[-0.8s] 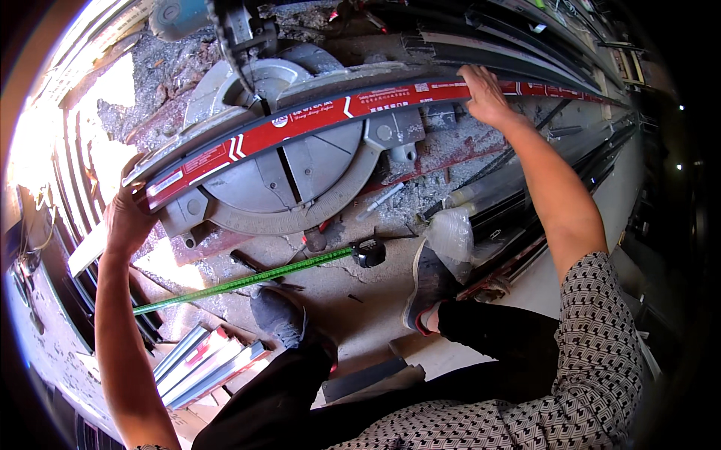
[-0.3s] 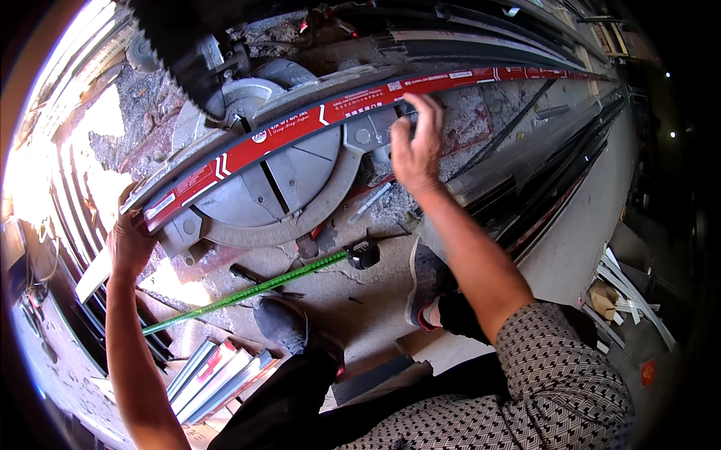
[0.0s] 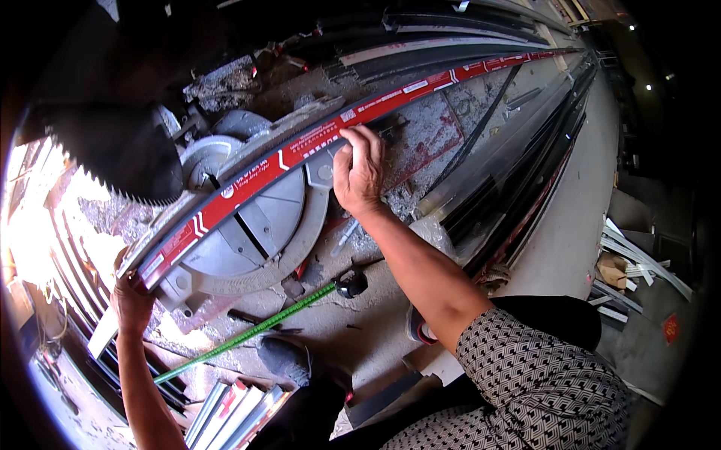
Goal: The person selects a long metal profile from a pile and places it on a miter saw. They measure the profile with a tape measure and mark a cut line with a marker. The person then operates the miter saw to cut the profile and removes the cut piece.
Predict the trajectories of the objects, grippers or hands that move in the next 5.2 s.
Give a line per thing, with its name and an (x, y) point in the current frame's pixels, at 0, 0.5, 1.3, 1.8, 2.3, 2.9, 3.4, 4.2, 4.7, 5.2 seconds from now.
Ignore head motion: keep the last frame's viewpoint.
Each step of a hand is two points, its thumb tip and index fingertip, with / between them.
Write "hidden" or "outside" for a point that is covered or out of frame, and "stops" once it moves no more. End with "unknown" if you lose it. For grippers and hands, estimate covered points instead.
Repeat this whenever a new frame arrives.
long metal profile with red label film: (348, 118) (348, 122) (343, 128) (342, 128) (344, 126) (341, 130) (341, 139) (345, 137) (340, 133) (340, 132)
dark metal profile with pale film strip: (434, 47) (434, 47) (455, 43) outside (474, 19) (485, 19) stops
long black metal profile: hidden hidden hidden hidden hidden (437, 34) (419, 36) (439, 26) (456, 27) (486, 2)
right hand: (346, 148)/(347, 129) (349, 137)/(356, 119) (361, 78)/(342, 59) outside (363, 52)/(350, 30) (341, 61)/(336, 40) (325, 61)/(308, 41) (342, 45)/(322, 20) (355, 55)/(329, 28) (379, 8)/outside

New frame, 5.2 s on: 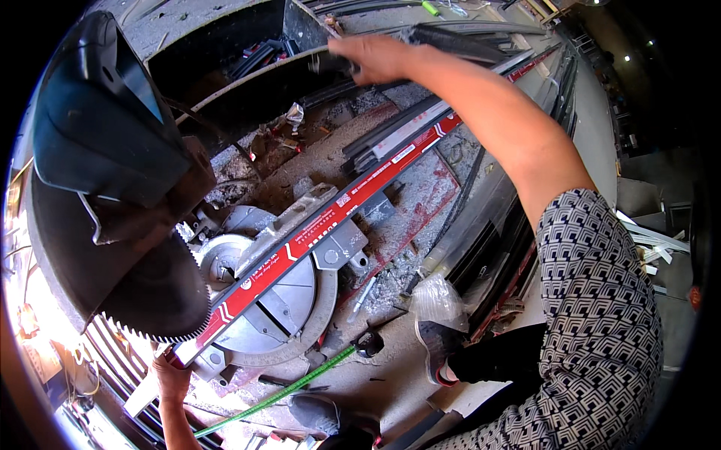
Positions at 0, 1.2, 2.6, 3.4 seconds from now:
left hand: (191, 360)/(175, 340) (193, 352)/(179, 340) (196, 351)/(166, 321) (192, 353)/(164, 325)
right hand: (356, 76)/(334, 52) (349, 225)/(352, 208) (339, 228)/(339, 207) (339, 229)/(335, 206)

